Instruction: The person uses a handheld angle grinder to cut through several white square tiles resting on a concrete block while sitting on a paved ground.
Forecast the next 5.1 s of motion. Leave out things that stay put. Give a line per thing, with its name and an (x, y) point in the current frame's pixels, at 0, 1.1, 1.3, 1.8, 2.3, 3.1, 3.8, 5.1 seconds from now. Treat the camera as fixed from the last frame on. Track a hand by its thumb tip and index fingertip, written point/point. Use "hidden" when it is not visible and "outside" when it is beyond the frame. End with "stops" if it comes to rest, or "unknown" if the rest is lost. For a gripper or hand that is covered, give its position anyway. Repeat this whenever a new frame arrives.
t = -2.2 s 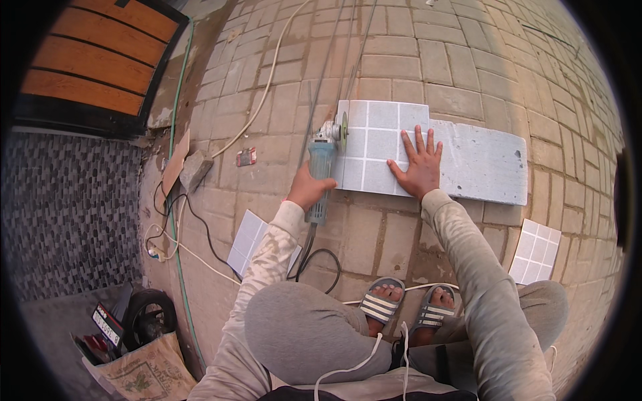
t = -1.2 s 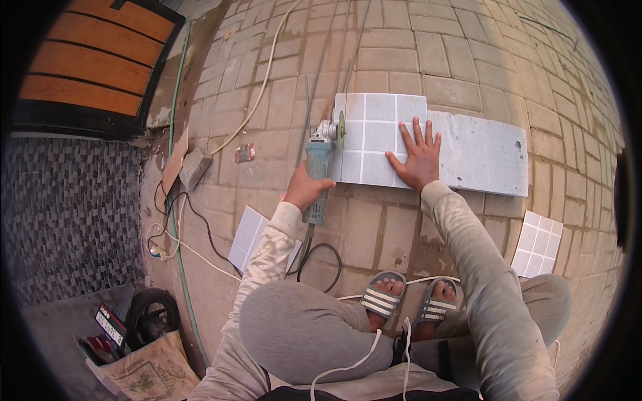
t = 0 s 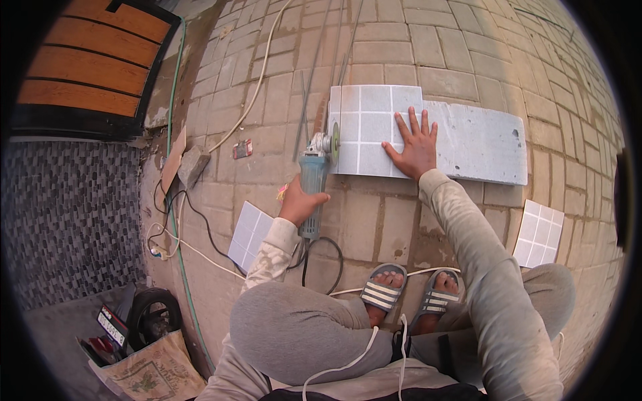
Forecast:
teal angle grinder with green disc: (315, 181) (313, 196) (313, 197) (312, 203) (312, 204) (309, 198) (306, 193) (319, 103)
left hand: (324, 197)/(314, 178) (324, 214)/(312, 192) (324, 215)/(313, 194) (324, 220)/(312, 198) (323, 222)/(311, 200) unknown

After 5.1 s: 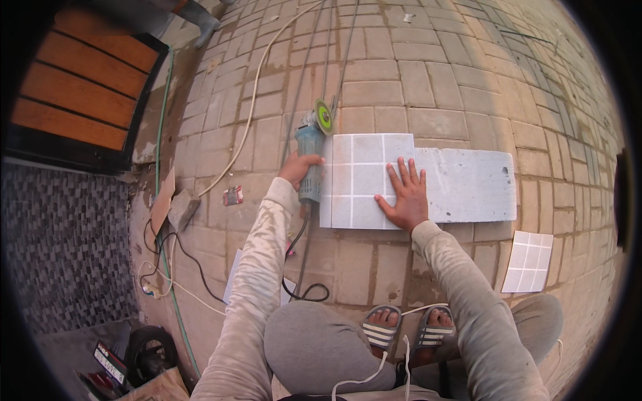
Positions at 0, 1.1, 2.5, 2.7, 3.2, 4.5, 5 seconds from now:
teal angle grinder with green disc: (311, 150) (312, 153) (312, 157) (311, 158) (311, 163) (310, 176) (310, 180)
left hand: (323, 160)/(320, 157) (323, 164)/(319, 160) (322, 169)/(319, 164) (322, 171)/(318, 164) (321, 175)/(317, 168) (319, 190)/(316, 181) (319, 195)/(315, 186)

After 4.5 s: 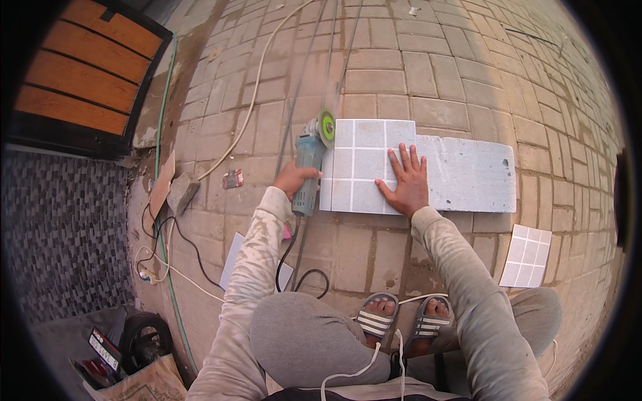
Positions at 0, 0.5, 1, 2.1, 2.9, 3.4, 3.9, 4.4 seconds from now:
teal angle grinder with green disc: (310, 160) (310, 164) (308, 168) (307, 180) (307, 187) (306, 192) (306, 196) (306, 202)
left hand: (319, 174)/(315, 165) (318, 179)/(315, 171) (317, 183)/(313, 174) (315, 195)/(312, 187) (314, 205)/(310, 192) (313, 210)/(310, 197) (313, 214)/(310, 201) (313, 219)/(310, 207)

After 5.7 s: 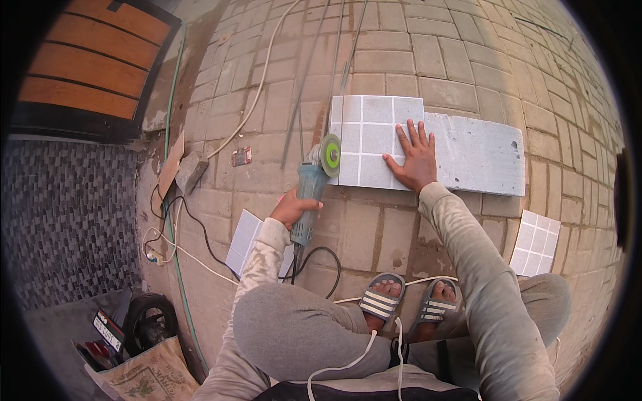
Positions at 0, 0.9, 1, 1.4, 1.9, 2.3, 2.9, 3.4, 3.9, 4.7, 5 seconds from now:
teal angle grinder with green disc: (312, 187) (313, 192) (312, 192) (312, 193) (312, 195) (312, 198) (312, 200) (312, 203) (280, 219) (248, 244) (244, 243)
white square grid-patterned tile: (377, 140) (378, 141) (377, 141) (377, 141) (377, 141) (377, 142) (376, 141) (374, 141) (375, 141) (371, 143) (460, 163)
left hand: (320, 205)/(317, 192) (320, 210)/(316, 196) (320, 211)/(315, 198) (320, 213)/(316, 200) (320, 215)/(317, 201) (321, 216)/(317, 201) (321, 218)/(315, 200) (320, 221)/(315, 203) (289, 238)/(293, 231) (255, 258)/(257, 247) (250, 258)/(253, 245)

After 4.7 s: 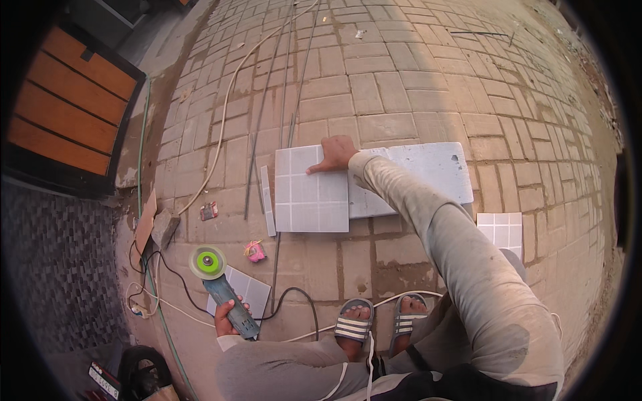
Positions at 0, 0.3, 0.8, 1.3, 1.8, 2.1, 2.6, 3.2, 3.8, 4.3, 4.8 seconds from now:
teal angle grinder with green disc: (222, 292) (218, 291) (213, 264) (207, 278) (192, 305) (198, 319) (206, 358) (202, 355) (209, 280) (224, 267) (226, 269)
white square grid-patterned tile: (312, 188) (390, 190) (494, 244) (494, 239) (493, 226) (490, 242) stops
white square grid-patterned tile: (244, 296) (244, 296) (244, 296) (244, 296) (244, 296) (244, 296) (237, 299) (233, 300) (319, 184) (328, 181) (321, 180)
left hand: (230, 304)/(230, 293) (225, 303)/(226, 292) (220, 278)/(223, 268) (218, 290)/(219, 278) (206, 310)/(208, 301) (208, 329)/(209, 317) (215, 365)/(218, 356) (212, 364)/(211, 352) (220, 294)/(221, 281) (236, 281)/(237, 272) (238, 283)/(238, 274)
right hand: (310, 177)/(330, 155) (405, 174)/(427, 171) (513, 251)/(510, 265) (510, 248)/(515, 261) (511, 221)/(521, 220) (311, 273)/(318, 263) (257, 287)/(258, 280) (240, 289)/(248, 284) (352, 179)/(360, 187) (362, 178)/(372, 190) (351, 180)/(366, 191)

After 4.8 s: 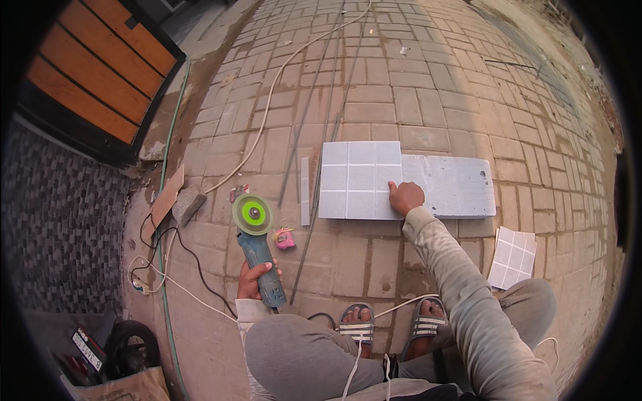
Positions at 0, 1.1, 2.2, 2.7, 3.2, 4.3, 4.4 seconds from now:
teal angle grinder with green disc: (257, 250) (315, 153) (328, 153) stops
left hand: (268, 265)/(268, 257) (326, 164)/(321, 158) (337, 164)/(331, 157) stops
right hand: (389, 183)/(400, 196) (390, 183)/(394, 165) stops

